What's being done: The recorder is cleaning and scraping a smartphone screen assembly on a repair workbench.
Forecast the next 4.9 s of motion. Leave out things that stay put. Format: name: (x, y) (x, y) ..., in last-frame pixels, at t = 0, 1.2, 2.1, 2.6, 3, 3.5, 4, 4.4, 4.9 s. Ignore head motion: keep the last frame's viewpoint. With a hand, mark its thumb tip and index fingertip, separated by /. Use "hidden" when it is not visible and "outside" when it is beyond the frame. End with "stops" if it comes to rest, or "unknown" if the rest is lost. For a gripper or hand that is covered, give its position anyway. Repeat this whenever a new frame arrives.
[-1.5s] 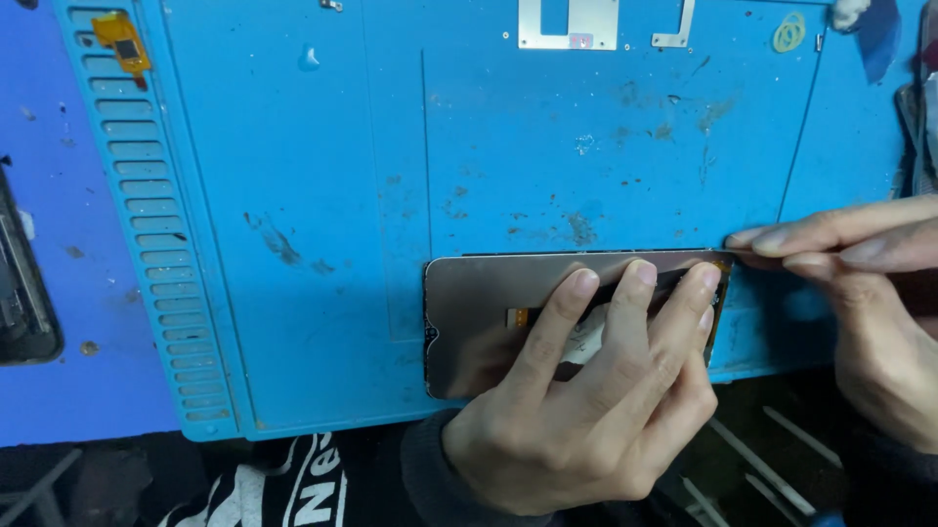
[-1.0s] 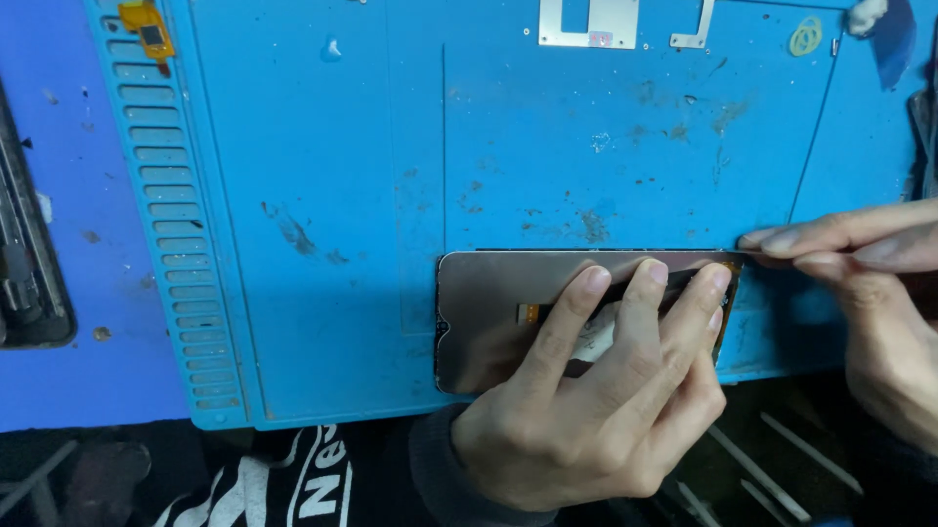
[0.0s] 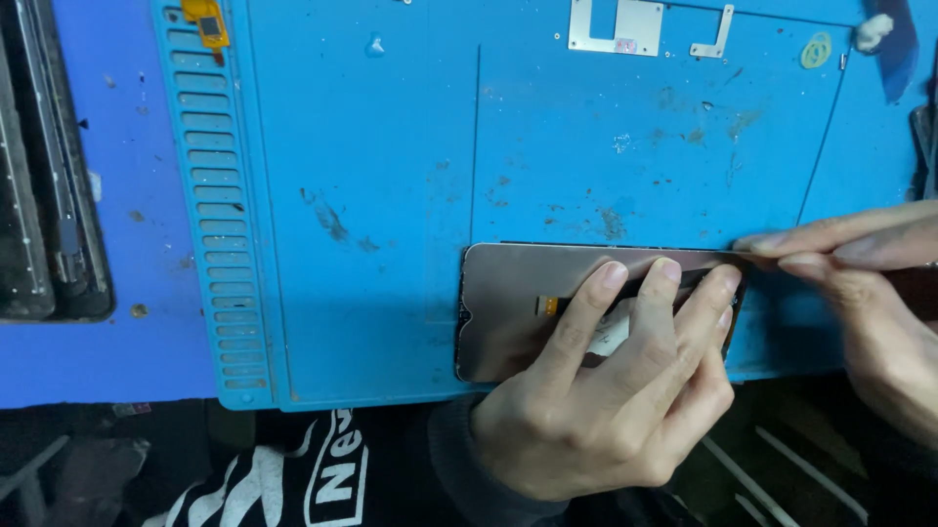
metal scraper tool: (887, 256) (881, 249) (869, 238) (904, 230) (849, 233) (908, 230) (918, 230) (903, 236) (927, 235)
left hand: (719, 357)/(685, 343) (702, 361)/(678, 346) (719, 371)/(691, 341) (712, 373)/(686, 346) (707, 371)/(692, 340) (706, 371)/(690, 340) (702, 373)/(684, 349) (705, 373)/(686, 342) (710, 375)/(686, 344)
right hand: (815, 240)/(797, 251) (791, 234)/(782, 259) (766, 247)/(765, 265) (784, 244)/(786, 238) (747, 234)/(799, 211) (781, 231)/(784, 248) (795, 228)/(773, 250) (800, 231)/(789, 259) (797, 239)/(788, 250)

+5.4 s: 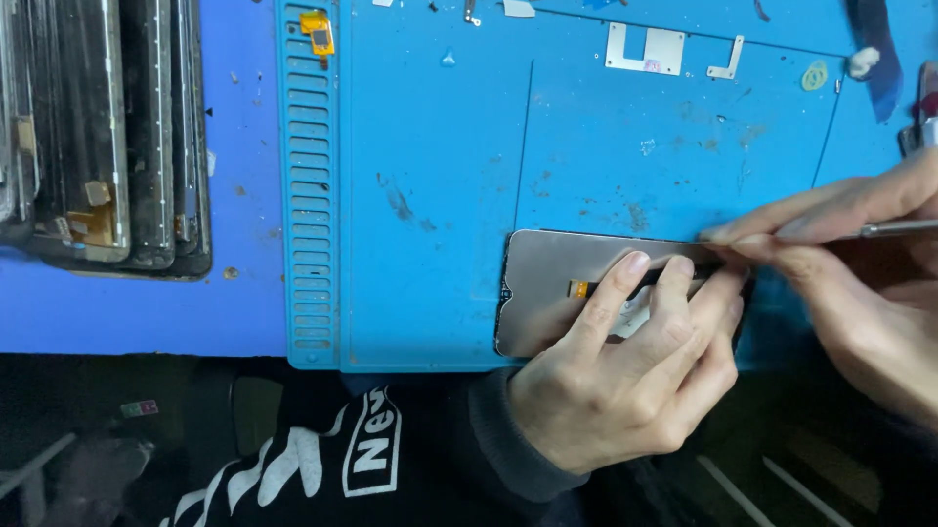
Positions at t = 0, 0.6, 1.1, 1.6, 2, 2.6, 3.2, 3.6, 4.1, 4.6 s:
metal scraper tool: (876, 230) (890, 231) (848, 231) (846, 231) (885, 229) (868, 229) (870, 229) (869, 226) (873, 232) (886, 241)
left hand: (715, 356)/(694, 327) (714, 352)/(697, 320) (710, 357)/(701, 312) (715, 362)/(702, 321) (712, 356)/(704, 320) (714, 359)/(707, 320) (711, 359)/(704, 319) (712, 348)/(706, 313) (709, 351)/(706, 309) (646, 359)/(661, 312)
right hand: (774, 233)/(802, 218) (777, 219)/(800, 218) (752, 225)/(787, 213) (749, 226)/(793, 212) (764, 229)/(810, 218) (756, 225)/(795, 218) (761, 228)/(793, 216) (767, 226)/(776, 227) (753, 231)/(779, 217) (794, 227)/(786, 225)

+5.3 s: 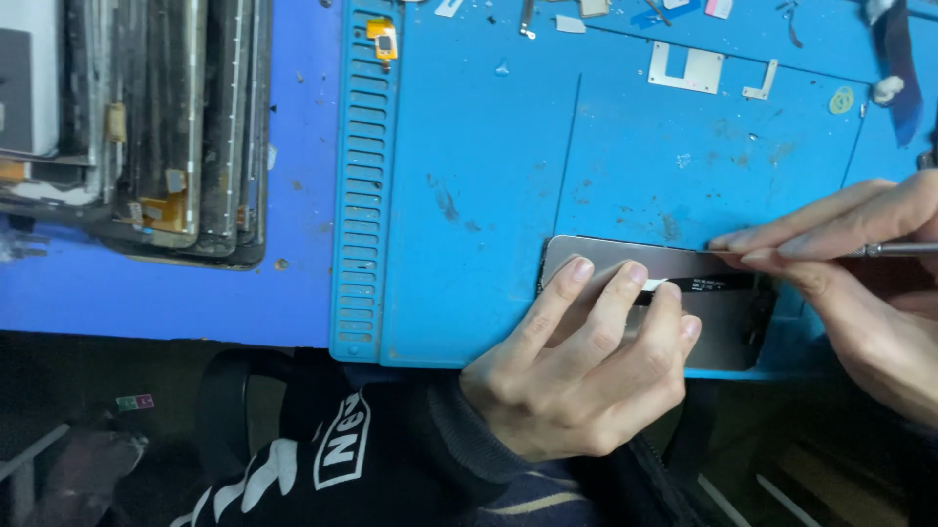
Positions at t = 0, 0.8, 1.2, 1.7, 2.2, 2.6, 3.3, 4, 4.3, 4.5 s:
metal scraper tool: (885, 249) (859, 239) (843, 234) (868, 235) (868, 226) (849, 226) (856, 230) (798, 211) (764, 198) (802, 208)
right hand: (769, 249)/(755, 260) (751, 231)/(769, 231) (753, 225)/(765, 226) (766, 233)/(787, 223) (762, 223)/(753, 241) (758, 228)/(781, 223) (749, 225)/(767, 222) (705, 218)/(727, 212) (681, 209)/(701, 206) (701, 216)/(716, 213)

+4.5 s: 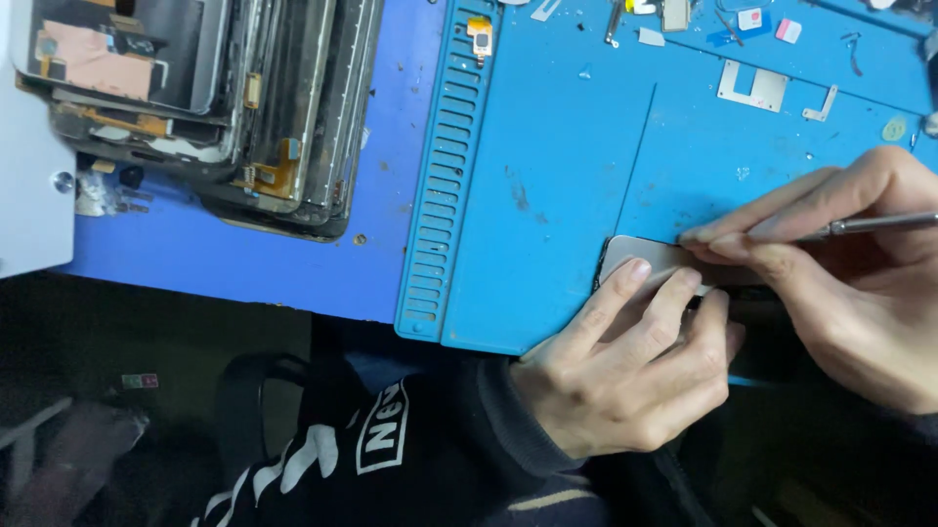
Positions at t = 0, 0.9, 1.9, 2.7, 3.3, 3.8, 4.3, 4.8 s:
smartphone screen assembly: (699, 309) (697, 306) (705, 288) (724, 269) (688, 290) stops
metal scraper tool: (856, 225) (856, 222) (861, 214) (891, 173) (849, 219) (868, 239) (857, 237) (877, 249)
left hand: (706, 359)/(698, 331) (709, 349)/(694, 330) (713, 360)/(707, 337) (717, 352)/(749, 309) (691, 349)/(707, 314) (694, 336)/(699, 304) (696, 322)/(700, 298) (696, 318)/(699, 297)
right hand: (753, 228)/(770, 225) (755, 221)/(768, 224) (712, 221)/(740, 213) (737, 207)/(764, 198) (701, 223)/(744, 228) (737, 236)/(773, 237) (742, 225)/(786, 231) (756, 232)/(810, 234)

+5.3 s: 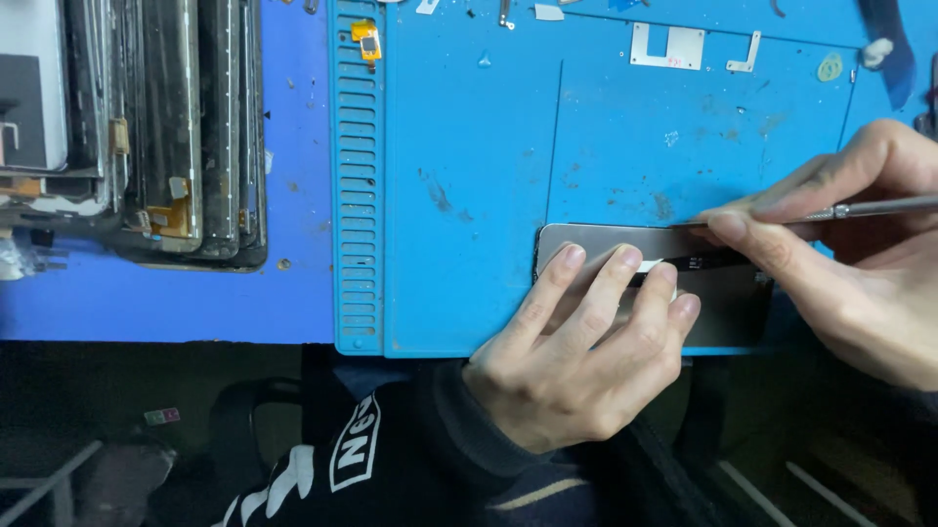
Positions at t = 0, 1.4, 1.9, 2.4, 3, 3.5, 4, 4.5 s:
smartphone screen assembly: (654, 285) (665, 285) (660, 286) (659, 284) (669, 287) (682, 290) (672, 285) (728, 321)
metal scraper tool: (865, 209) outside (917, 216) outside outside outside (932, 282) outside
left hand: (668, 323)/(672, 296) (666, 334)/(689, 298) (660, 332)/(693, 295) (660, 333)/(695, 295) (666, 337)/(702, 298) (660, 341)/(658, 207) (664, 351)/(602, 203) (666, 364)/(705, 262)
right hand: (723, 206)/(779, 208) (803, 218)/(850, 216) (785, 225)/(833, 224) (813, 220)/(867, 208) (809, 222)/(862, 221) (929, 224)/(916, 220) outside/(904, 256) (919, 232)/(881, 237)

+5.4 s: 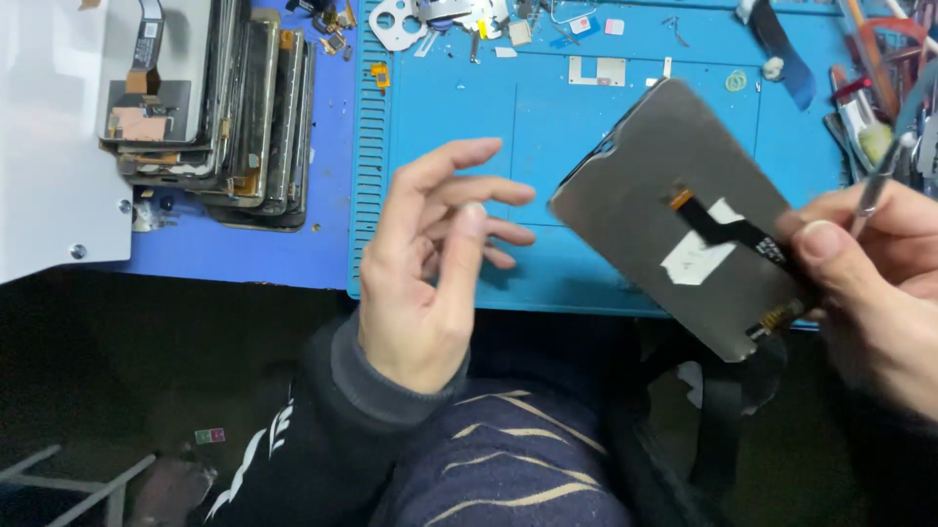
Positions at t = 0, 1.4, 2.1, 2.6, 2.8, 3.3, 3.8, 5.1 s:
smartphone screen assembly: (684, 220) (593, 337) (585, 336) (588, 338) (590, 337) (587, 333) (589, 336) (583, 328)
metal scraper tool: (871, 198) (847, 244) (783, 208) (750, 208) (755, 212) (750, 211) (742, 213) (747, 202)
left hand: (486, 216)/(482, 141) (531, 285)/(648, 352) (524, 298)/(632, 368) (522, 295)/(633, 363) (524, 290)/(630, 374) (522, 289)/(628, 347) (523, 303)/(623, 351) (521, 282)/(622, 357)
right hand: (789, 236)/(779, 234) (840, 239)/(812, 252) (732, 211)/(755, 188) (706, 210)/(723, 205) (703, 213)/(721, 216) (697, 209)/(717, 210) (695, 212)/(710, 214) (681, 205)/(700, 207)

